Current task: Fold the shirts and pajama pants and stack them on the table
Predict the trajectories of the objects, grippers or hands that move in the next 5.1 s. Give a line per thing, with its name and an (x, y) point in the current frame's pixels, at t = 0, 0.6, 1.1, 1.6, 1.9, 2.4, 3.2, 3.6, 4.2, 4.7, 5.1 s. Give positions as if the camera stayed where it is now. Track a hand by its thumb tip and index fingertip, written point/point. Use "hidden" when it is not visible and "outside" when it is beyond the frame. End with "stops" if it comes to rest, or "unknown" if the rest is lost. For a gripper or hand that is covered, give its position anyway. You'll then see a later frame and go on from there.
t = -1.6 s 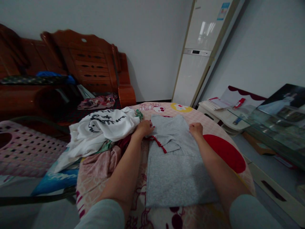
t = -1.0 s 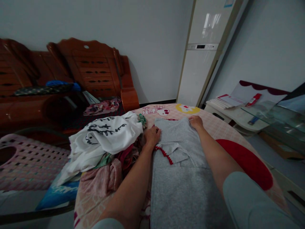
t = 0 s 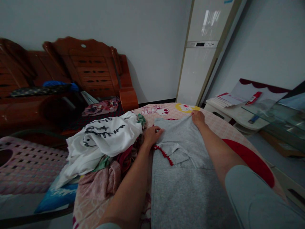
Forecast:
gray shirt with red trim: (183, 169) (184, 169) (184, 169) (184, 169) (184, 169) (185, 169) (182, 173) (183, 175) (185, 175) (185, 172) (184, 170)
left hand: (162, 130)/(161, 132) (161, 132)/(160, 134) (160, 130)/(159, 131) (160, 130)/(159, 132) (158, 126)/(158, 128) (156, 127)/(154, 129) (156, 129)/(156, 124) (157, 125)/(158, 124) (183, 121)/(185, 117) (177, 130)/(178, 126) (188, 144)/(186, 133)
right hand: (194, 116)/(191, 116) (193, 119)/(189, 120) (197, 118)/(195, 118) (192, 119)/(191, 120) (191, 117)/(192, 118) (192, 119)/(193, 116) (172, 155)/(172, 155) (170, 152)/(170, 155) (196, 144)/(199, 142) (197, 141)/(197, 143) (195, 144)/(197, 150)

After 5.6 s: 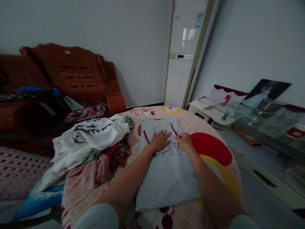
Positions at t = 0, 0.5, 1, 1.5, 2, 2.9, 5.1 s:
left hand: (171, 141)/(171, 133) (169, 139)/(167, 132) (169, 140)/(167, 129) (170, 140)/(166, 131) (169, 139)/(164, 130) (167, 139)/(164, 131) (155, 166)/(156, 165)
right hand: (175, 136)/(177, 140) (175, 135)/(176, 139) (174, 127)/(174, 128) (167, 130)/(167, 126) (169, 136)/(171, 130) (167, 143)/(170, 134) (197, 164)/(198, 164)

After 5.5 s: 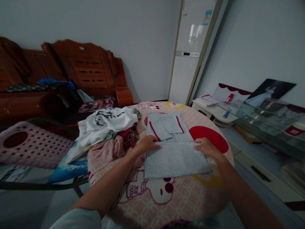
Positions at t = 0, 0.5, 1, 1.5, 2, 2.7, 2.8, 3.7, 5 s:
gray shirt with red trim: (173, 148) (173, 136) (169, 133) (167, 131) (166, 130) (166, 130) (166, 130) (166, 130) (168, 131)
left hand: (160, 147)/(157, 146) (155, 121)/(155, 121) (151, 118)/(153, 116) (158, 117)/(159, 112) (158, 124)/(158, 120) (147, 120)/(146, 116) (147, 120)/(147, 114) (150, 131)/(148, 124) (148, 141)/(146, 141)
right hand: (194, 147)/(194, 147) (194, 122)/(192, 121) (181, 116)/(179, 115) (177, 116)/(175, 114) (171, 124)/(172, 120) (180, 121)/(182, 120) (180, 121)/(182, 119) (185, 133)/(185, 128) (193, 137)/(192, 137)

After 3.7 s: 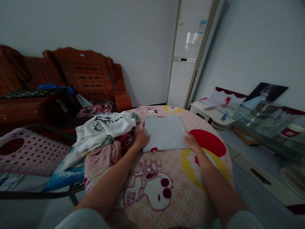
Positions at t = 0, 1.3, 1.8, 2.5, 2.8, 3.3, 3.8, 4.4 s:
left hand: (148, 135)/(147, 129) (146, 145)/(144, 146) (149, 148)/(148, 147) (149, 149)/(148, 148) (147, 148)/(146, 150) (143, 140)/(143, 136) (160, 153)/(159, 141) (167, 155)/(166, 143)
right hand: (183, 137)/(183, 132) (191, 140)/(190, 141) (192, 142)/(192, 136) (190, 142)/(189, 139) (191, 143)/(190, 139) (198, 139)/(195, 136) (178, 145)/(178, 138) (181, 144)/(184, 138)

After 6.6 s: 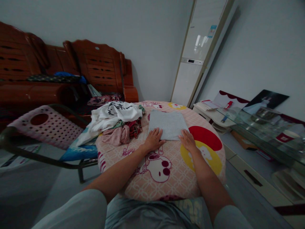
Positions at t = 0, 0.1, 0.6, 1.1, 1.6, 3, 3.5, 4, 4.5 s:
left hand: (165, 141)/(162, 131) (164, 141)/(162, 131) (164, 140)/(161, 130) (164, 140)/(163, 131) (159, 135)/(158, 128) (155, 132)/(154, 124) (160, 132)/(161, 125) (163, 134)/(165, 126) (163, 136)/(164, 130)

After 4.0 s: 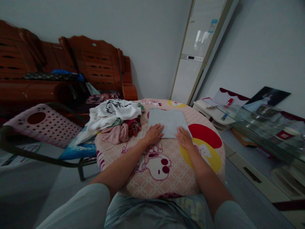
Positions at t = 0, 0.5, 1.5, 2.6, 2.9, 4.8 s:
left hand: (163, 133)/(164, 125) (162, 135)/(164, 128) (161, 133)/(161, 127) (155, 126)/(153, 121) (153, 120)/(151, 117) unknown
right hand: (177, 134)/(178, 127) (177, 134)/(178, 128) (179, 133)/(180, 129) (179, 133)/(181, 130) (179, 134)/(179, 130) (181, 109)/(182, 108)

